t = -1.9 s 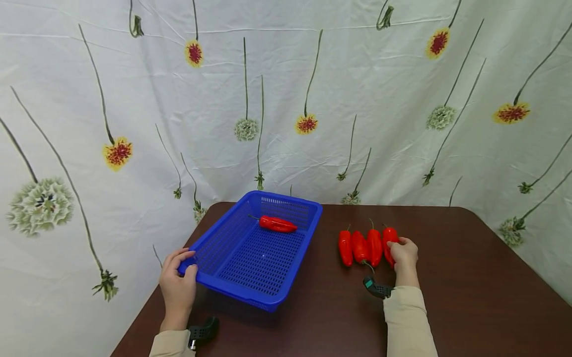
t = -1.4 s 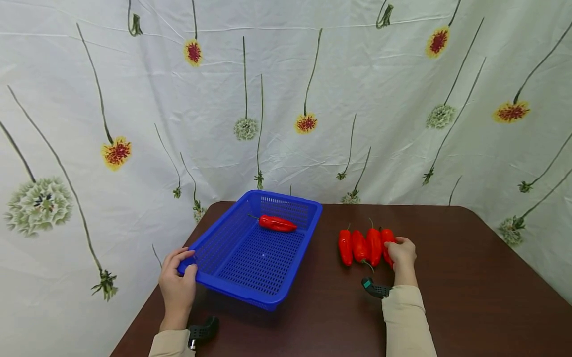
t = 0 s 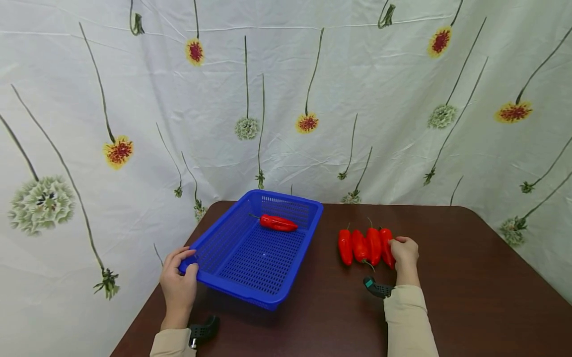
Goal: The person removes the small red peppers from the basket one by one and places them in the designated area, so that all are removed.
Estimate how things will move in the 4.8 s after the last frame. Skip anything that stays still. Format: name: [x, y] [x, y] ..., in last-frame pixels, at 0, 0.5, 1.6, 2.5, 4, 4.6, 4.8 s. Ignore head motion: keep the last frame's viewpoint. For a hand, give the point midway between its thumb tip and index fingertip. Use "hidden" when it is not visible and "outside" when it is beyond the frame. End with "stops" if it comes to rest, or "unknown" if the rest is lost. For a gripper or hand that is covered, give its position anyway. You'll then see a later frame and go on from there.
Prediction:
right hand: [381, 239] [385, 233] [368, 217] [355, 213] [327, 210] [314, 203] [310, 198]

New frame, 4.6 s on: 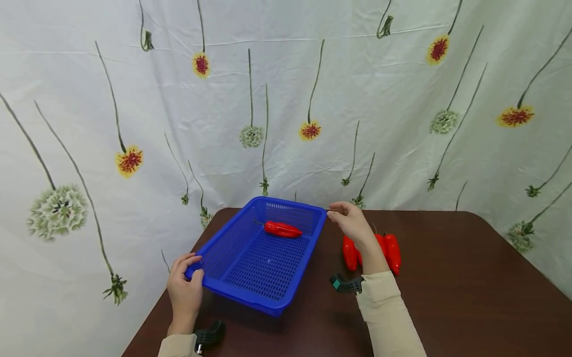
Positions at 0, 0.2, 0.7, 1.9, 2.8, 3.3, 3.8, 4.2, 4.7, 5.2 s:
right hand: [317, 209] [313, 204] [300, 203] [275, 209] [274, 219] [276, 221] [277, 225] [279, 225] [278, 228] [279, 232]

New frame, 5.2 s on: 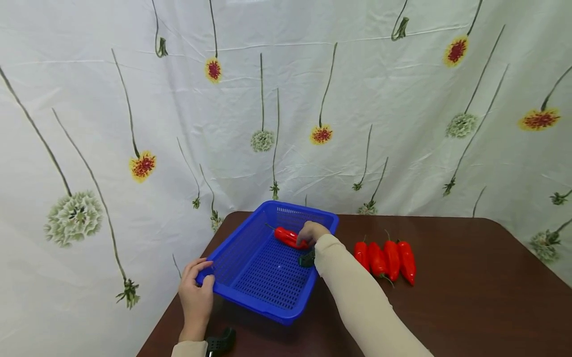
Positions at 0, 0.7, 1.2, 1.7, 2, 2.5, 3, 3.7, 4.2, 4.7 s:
small red pepper: [290, 238] [287, 240] [285, 241] [282, 239] [280, 238] [277, 238] [275, 232] [272, 226] [272, 224] [279, 225]
right hand: [289, 237] [286, 247] [283, 248] [278, 247] [276, 245] [273, 244] [273, 240] [270, 235] [269, 234] [276, 235]

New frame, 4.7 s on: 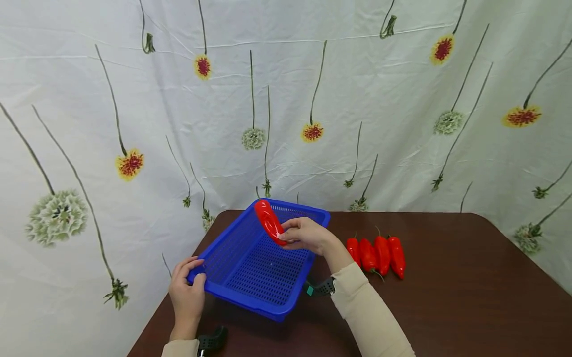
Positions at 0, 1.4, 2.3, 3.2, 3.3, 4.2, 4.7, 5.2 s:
small red pepper: [270, 222] [298, 217] [324, 215] [344, 220] [345, 221] [366, 224] [376, 226] [386, 227]
right hand: [267, 233] [292, 228] [317, 227] [334, 231] [336, 231] [356, 234] [366, 235] [375, 237]

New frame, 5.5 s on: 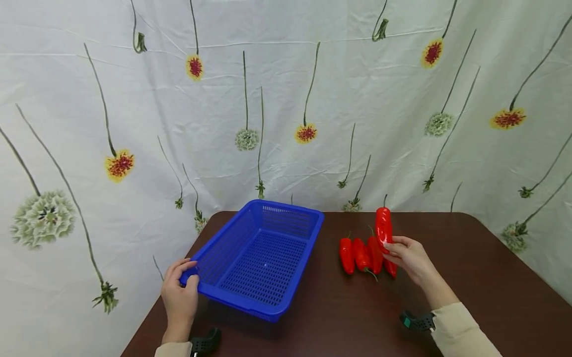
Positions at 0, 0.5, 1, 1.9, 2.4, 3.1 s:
small red pepper: [384, 230] [398, 235] [406, 241] [406, 251] [404, 254] [404, 256]
right hand: [374, 240] [386, 246] [396, 252] [398, 260] [397, 263] [397, 264]

